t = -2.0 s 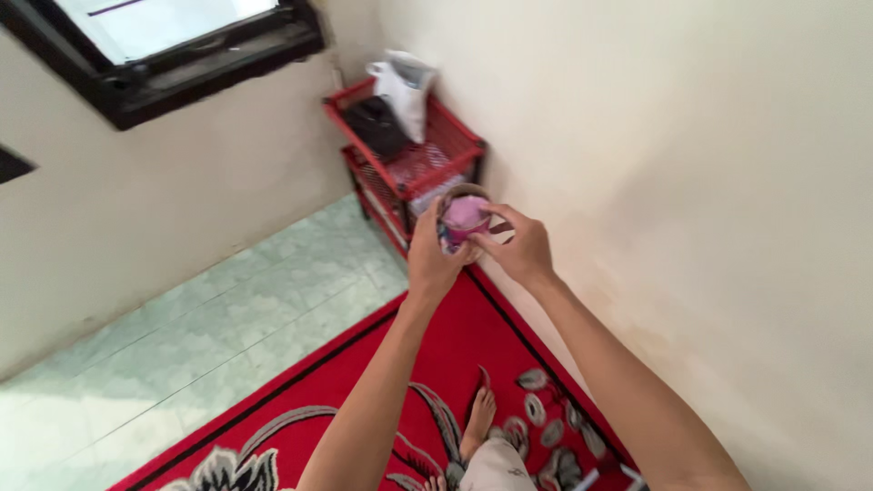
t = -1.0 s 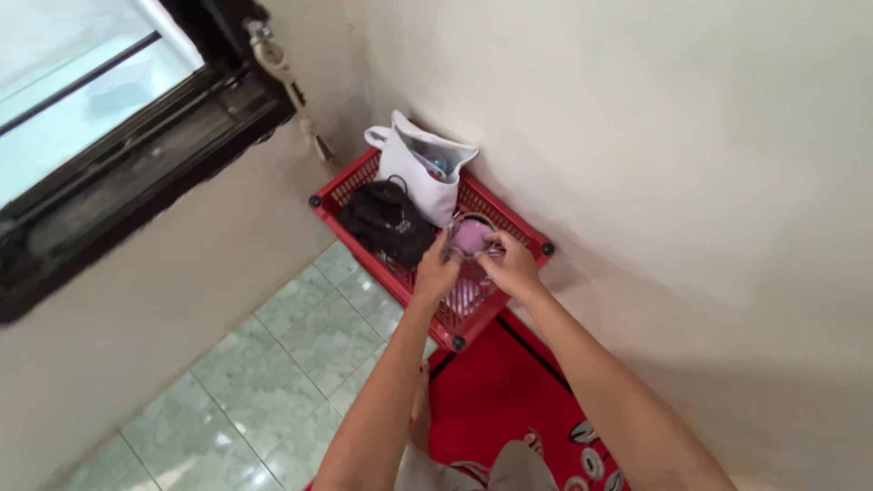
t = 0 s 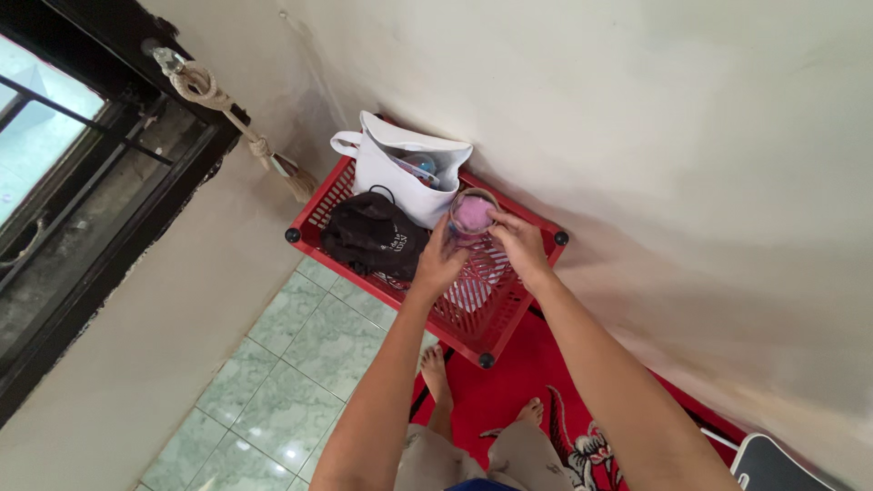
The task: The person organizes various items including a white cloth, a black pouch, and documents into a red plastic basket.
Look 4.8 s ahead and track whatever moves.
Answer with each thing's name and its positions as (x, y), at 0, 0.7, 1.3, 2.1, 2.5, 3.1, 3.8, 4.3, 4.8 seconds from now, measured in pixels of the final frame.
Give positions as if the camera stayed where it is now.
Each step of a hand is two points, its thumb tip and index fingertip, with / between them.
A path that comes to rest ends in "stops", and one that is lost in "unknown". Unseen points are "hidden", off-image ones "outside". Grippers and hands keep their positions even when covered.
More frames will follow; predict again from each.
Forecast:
pink cylindrical container: (472, 218) (458, 228) (556, 202) stops
left hand: (465, 250)/(447, 212) (459, 261)/(442, 222) (464, 235)/(464, 223) outside outside outside outside outside outside
right hand: (492, 228)/(487, 211) (472, 233)/(473, 221) (574, 223)/(536, 219) outside outside outside outside outside outside

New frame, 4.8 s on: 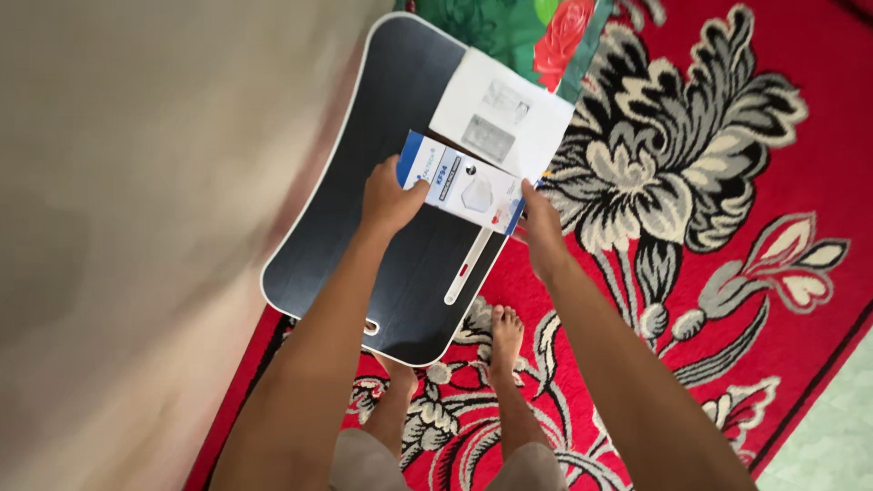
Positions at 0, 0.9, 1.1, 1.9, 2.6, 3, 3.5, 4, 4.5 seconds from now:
blue and white mask box: (462, 183) (382, 265) (362, 304) outside outside outside outside outside outside
left hand: (424, 181)/(402, 162) (264, 312)/(253, 290) (223, 401)/(214, 381) outside outside outside outside outside outside
right hand: (530, 182)/(510, 191) (490, 272)/(499, 243) (492, 267)/(499, 236) outside outside outside outside outside outside

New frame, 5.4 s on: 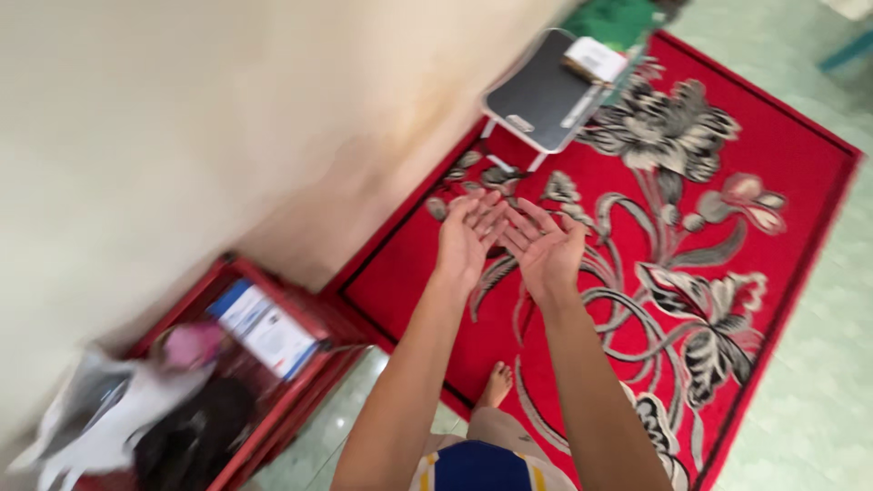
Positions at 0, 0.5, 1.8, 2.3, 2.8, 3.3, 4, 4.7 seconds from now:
book with white printed paper on top: (595, 60) (595, 60) (595, 60) (595, 60) (595, 60) (595, 60) (687, 80) (682, 95)
left hand: (472, 205)/(482, 193) (582, 203)/(597, 201) (668, 89)/(690, 95) outside/(767, 6) outside outside (702, 44)/(676, 61) (700, 61)/(681, 74)
right hand: (565, 218)/(520, 205) (707, 250)/(652, 220) (814, 131)/(749, 115) outside/(817, 7) outside outside (740, 25)/(723, 44) (730, 57)/(728, 55)

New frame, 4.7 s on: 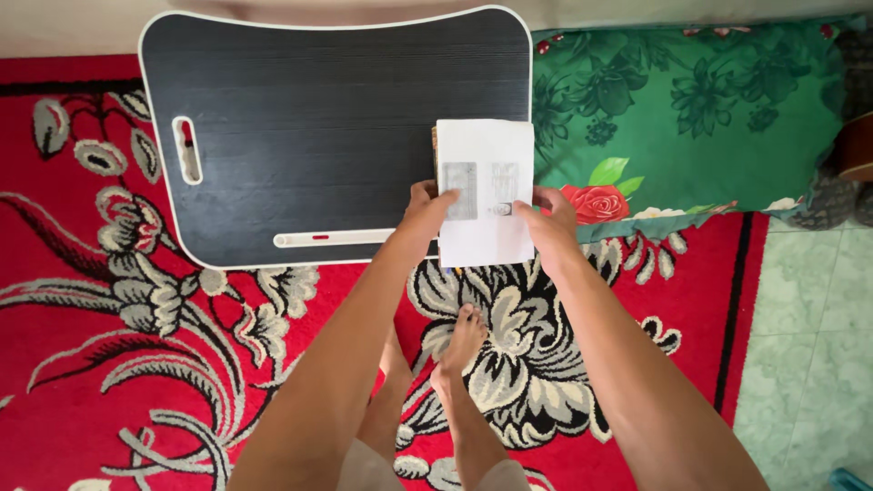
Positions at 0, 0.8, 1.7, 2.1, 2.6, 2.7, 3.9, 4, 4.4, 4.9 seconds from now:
book with white printed paper on top: (484, 192) (244, 211) outside outside outside outside outside outside outside outside
left hand: (454, 191)/(438, 185) (65, 292)/(103, 244) unknown
right hand: (517, 204)/(528, 191) (251, 251)/(262, 170) unknown

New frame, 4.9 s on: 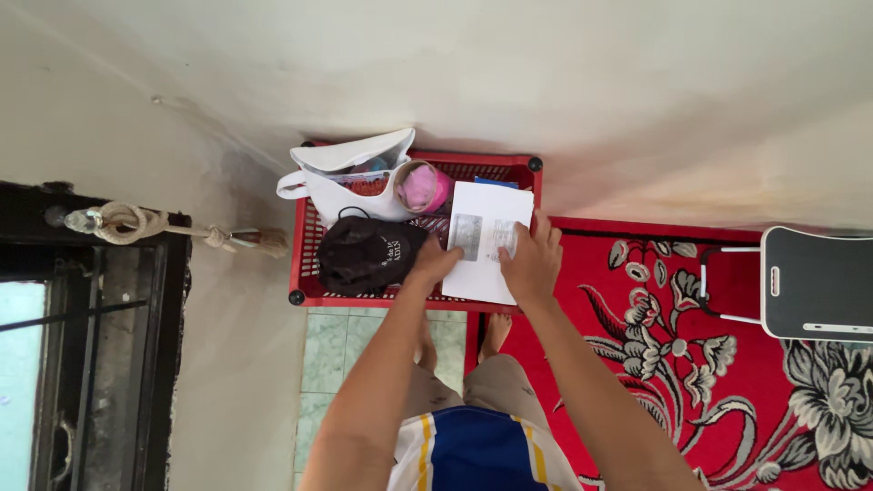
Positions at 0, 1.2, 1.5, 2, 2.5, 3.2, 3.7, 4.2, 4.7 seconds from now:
book with white printed paper on top: (487, 241) (498, 238) (498, 250) (494, 238) (498, 239) (367, 300) (367, 300) (367, 300) hidden
left hand: (456, 249)/(441, 229) (430, 204)/(430, 197) (426, 198)/(427, 183) (456, 285)/(439, 249) (459, 264)/(439, 231) (510, 279)/(520, 269) (665, 348)/(674, 340) (810, 428)/(835, 442) outside
right hand: (503, 253)/(517, 224) (460, 293)/(449, 246) (474, 303)/(467, 244) (503, 300)/(490, 239) (502, 294)/(499, 238) (606, 313)/(575, 278) (759, 425)/(703, 397) outside outside

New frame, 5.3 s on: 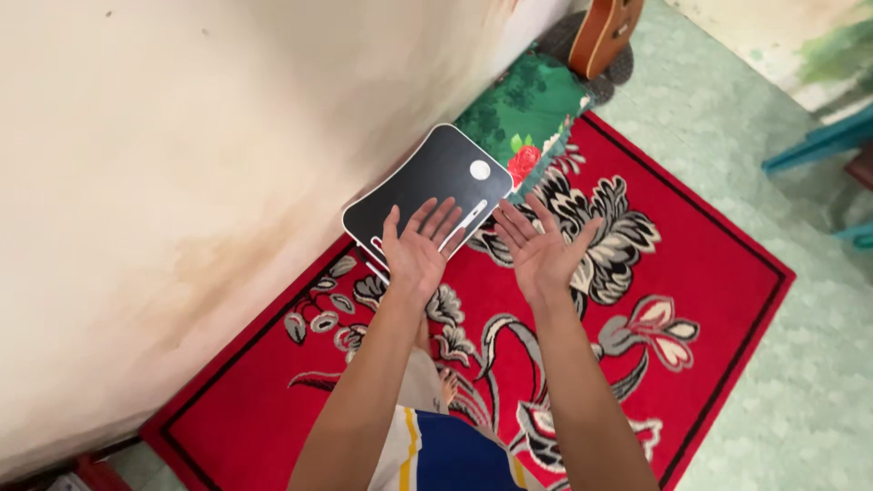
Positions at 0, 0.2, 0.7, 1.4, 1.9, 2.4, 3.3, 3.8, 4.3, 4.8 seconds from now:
black folding lap table with white rim: (427, 198) (427, 198) (427, 198) (427, 198) (451, 128) (465, 150) (476, 223) (461, 272) (433, 312) (414, 316)
left hand: (394, 207)/(433, 202) (414, 162)/(455, 155) (457, 96)/(484, 81) (431, 111)/(436, 122) (390, 143)/(372, 157) (406, 176)/(398, 190) (458, 308)/(452, 324) (464, 382)/(467, 404) (468, 424)/(477, 446) (459, 422)/(471, 447)
right hand: (603, 220)/(526, 197) (612, 160)/(534, 150) (675, 13)/(604, 36) (536, 40)/(532, 47) (518, 66)/(529, 45) (525, 81)/(528, 82) (490, 141)/(503, 129) (456, 189)/(460, 174) (400, 233)/(397, 219) (374, 247)/(357, 225)

